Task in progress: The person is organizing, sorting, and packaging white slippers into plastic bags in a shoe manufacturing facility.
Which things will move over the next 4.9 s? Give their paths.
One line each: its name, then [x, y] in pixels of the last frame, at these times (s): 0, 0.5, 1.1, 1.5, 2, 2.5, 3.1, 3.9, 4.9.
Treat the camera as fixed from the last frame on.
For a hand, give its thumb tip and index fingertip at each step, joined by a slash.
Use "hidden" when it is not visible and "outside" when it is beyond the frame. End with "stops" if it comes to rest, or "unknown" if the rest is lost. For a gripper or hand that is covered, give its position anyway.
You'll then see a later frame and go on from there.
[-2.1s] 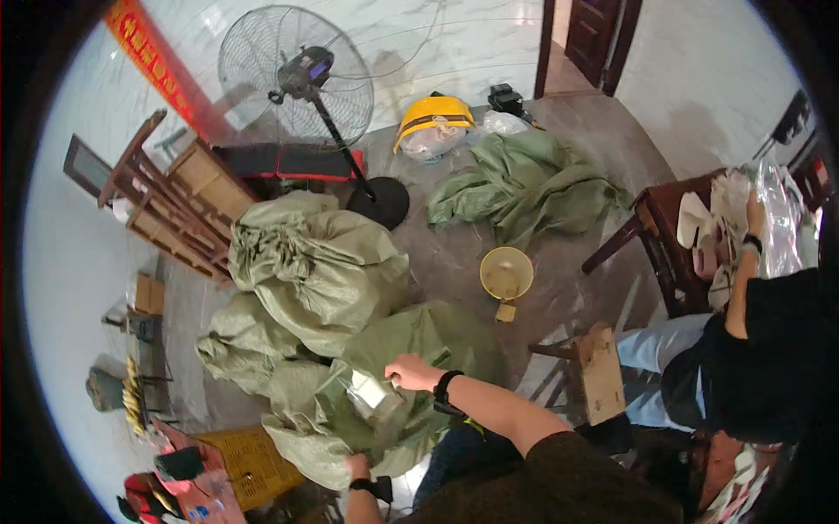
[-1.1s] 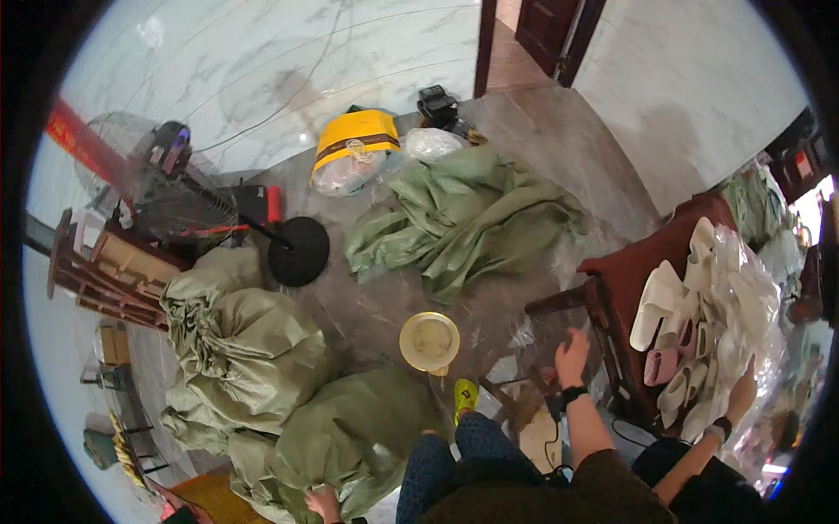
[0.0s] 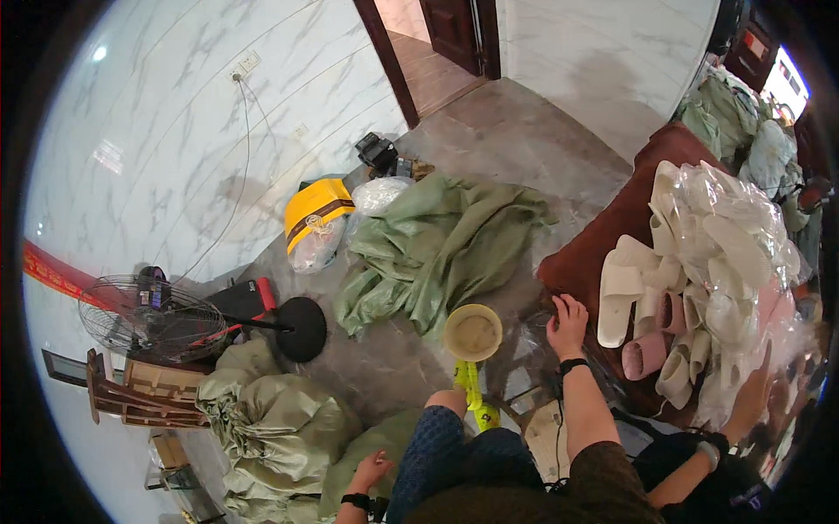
green woven sack: [439, 249] [439, 249] [439, 249] [432, 252] [404, 268] [413, 328] outside outside outside
left hand: [393, 463]/[383, 452] [393, 356]/[381, 343] unknown
right hand: [558, 318]/[559, 299] [567, 305]/[572, 307] [608, 349]/[625, 346] [599, 335]/[614, 334] [423, 304]/[472, 267] [370, 435]/[404, 461] outside outside unknown

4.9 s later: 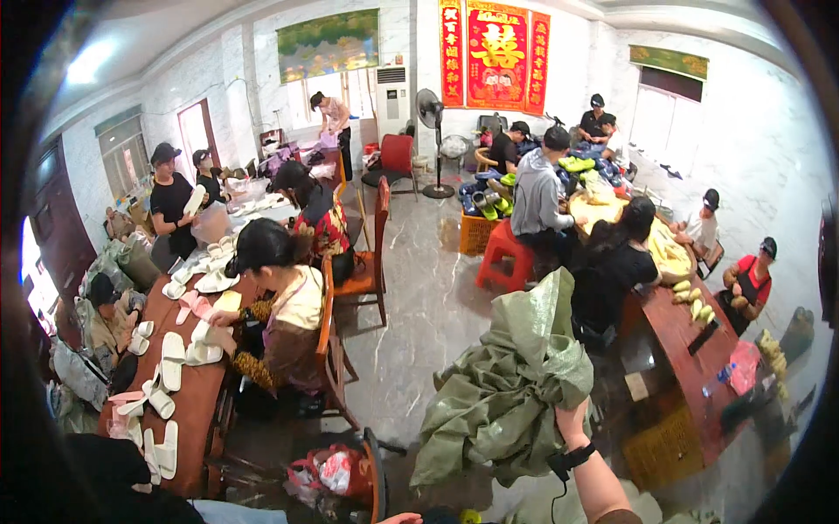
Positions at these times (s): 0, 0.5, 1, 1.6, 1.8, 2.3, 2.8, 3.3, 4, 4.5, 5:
green woven sack: [505, 393] [492, 263] [475, 193] [445, 160] [436, 151] [403, 144] [367, 150] [363, 156] [373, 170] [355, 152] [344, 141]
left hand: outside/[418, 516] [436, 355]/[436, 347] [439, 247]/[438, 247] [420, 191]/[419, 194] [415, 176]/[414, 179] [399, 162]/[397, 166] [372, 156]/[362, 163] [386, 165]/[378, 171] [418, 167]/[411, 174] [373, 167]/[368, 171] [348, 142]/[345, 145]
right hand: [555, 397]/[565, 380] [525, 293]/[538, 278] [502, 218]/[508, 211] [464, 175]/[469, 172] [455, 164]/[458, 162] [414, 153]/[415, 149] [373, 157]/[370, 155] [375, 158]/[372, 164] [370, 152]/[361, 155] [373, 142]/[362, 147] [359, 140]/[356, 136]

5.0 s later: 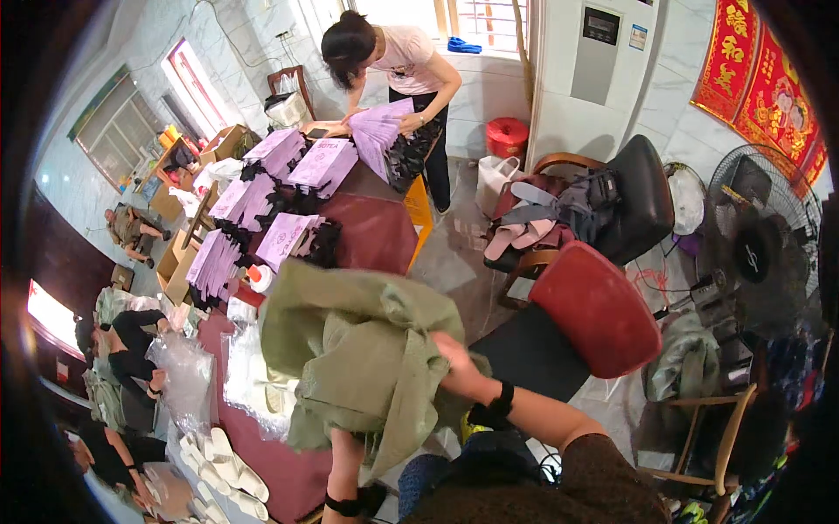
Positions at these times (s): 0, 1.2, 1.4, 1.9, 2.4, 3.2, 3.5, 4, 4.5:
green woven sack: [361, 360] [346, 332] [326, 308] [339, 359] [309, 498] outside outside outside outside
left hand: [366, 446]/[357, 426] [379, 360]/[386, 327] [368, 380]/[369, 360] [368, 438]/[351, 425] outside/[372, 519] outside outside outside outside
right hand: [432, 374]/[422, 343] [425, 324]/[429, 324] [424, 275]/[426, 273] [426, 407]/[409, 408] [376, 483]/[380, 477] [306, 492]/[303, 497] [280, 520]/outside [287, 468]/[284, 470] [281, 506]/[276, 504]

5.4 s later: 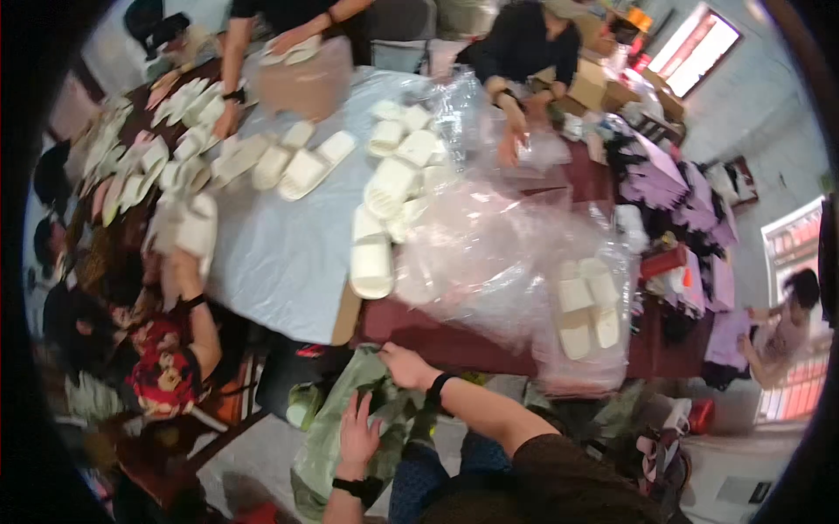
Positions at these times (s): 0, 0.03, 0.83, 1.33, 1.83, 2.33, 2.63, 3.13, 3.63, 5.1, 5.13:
green woven sack: [351, 432] [353, 427] [399, 385] [399, 385] [399, 385] [399, 385] [399, 385] [399, 385] [399, 385] [351, 432] [349, 432]
bunch of clear plastic bags: [478, 259] [478, 259] [478, 259] [468, 242] [479, 274] [496, 313] [538, 287] [678, 285] [581, 289] [565, 292] [565, 292]
pair of white slippers: [587, 308] [587, 308] [587, 308] [587, 308] [587, 308] [580, 303] [574, 294] [618, 318] [657, 340] [593, 305] [593, 305]
left hand: [371, 420]/[364, 402] [375, 411]/[368, 393] [439, 305]/[419, 324] [439, 306]/[431, 307] [409, 346]/[414, 345] [428, 338]/[424, 323] [469, 324]/[458, 299] [616, 264]/[615, 264] [541, 298]/[539, 293] [335, 476]/[318, 473] [338, 465]/[320, 458]
right hand: [395, 358]/[389, 348] [393, 367]/[386, 353] [540, 283]/[539, 266] [492, 237]/[493, 200] [524, 290]/[517, 278] [579, 320]/[590, 313] [575, 307]/[581, 306] [599, 315]/[603, 313] [658, 360]/[663, 357] [402, 358]/[400, 347] [391, 360]/[390, 348]

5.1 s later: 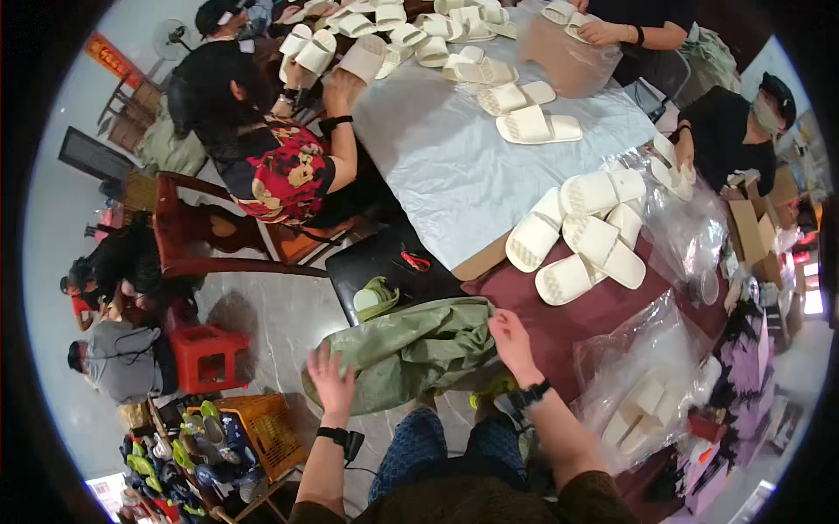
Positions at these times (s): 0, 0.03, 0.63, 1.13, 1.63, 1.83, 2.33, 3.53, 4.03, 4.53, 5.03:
green woven sack: [406, 351] [403, 350] [388, 357] [397, 349] [398, 355] [398, 359] [411, 364] [408, 368] [428, 351] [429, 353] [428, 358]
light green water bottle: [374, 300] [374, 300] [374, 300] [374, 300] [374, 300] [374, 300] [374, 300] [354, 308] [303, 359] [319, 365] [343, 371]
left hand: [348, 373]/[337, 359] [362, 366]/[353, 350] [457, 319]/[455, 320] [460, 313]/[451, 299] [337, 377]/[311, 359] [321, 389]/[313, 386] [322, 373]/[329, 381] [349, 385]/[351, 371] [359, 383]/[359, 370] [361, 384]/[362, 374] [362, 387]/[363, 382]
right hand: [498, 328]/[501, 319] [488, 323]/[492, 313] [477, 325]/[481, 312] [494, 342]/[502, 334] [457, 383]/[459, 371] [384, 401]/[372, 387] [389, 427]/[392, 393] [367, 308]/[366, 295] [320, 368]/[321, 361] [354, 387]/[359, 385] [363, 380]/[372, 373]

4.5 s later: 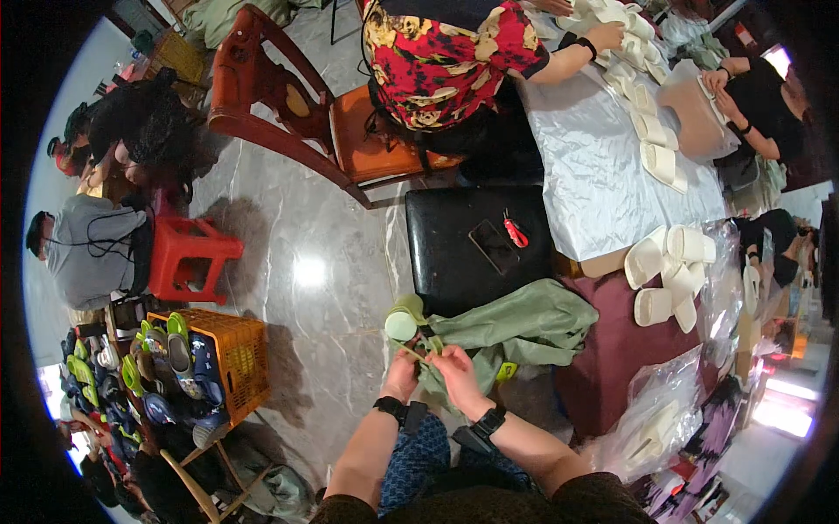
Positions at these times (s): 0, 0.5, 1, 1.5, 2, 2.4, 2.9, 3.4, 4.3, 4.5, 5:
green woven sack: [505, 334] [501, 339] [499, 347] [491, 361] [490, 327] stops
left hand: [419, 350]/[422, 338] [412, 352]/[410, 346] [419, 367]/[413, 353] [451, 441]/[451, 419] [472, 431]/[491, 413] [404, 437]/[422, 425] [374, 509]/[384, 497] outside/[358, 518] [412, 482]/[415, 478] [413, 487]/[413, 484] [393, 517]/[394, 507]
right hand: [436, 358]/[443, 357] [434, 348]/[444, 342] [542, 367]/[549, 358] [560, 430]/[558, 421] [529, 523]/[535, 521] outside outside outside outside outside outside

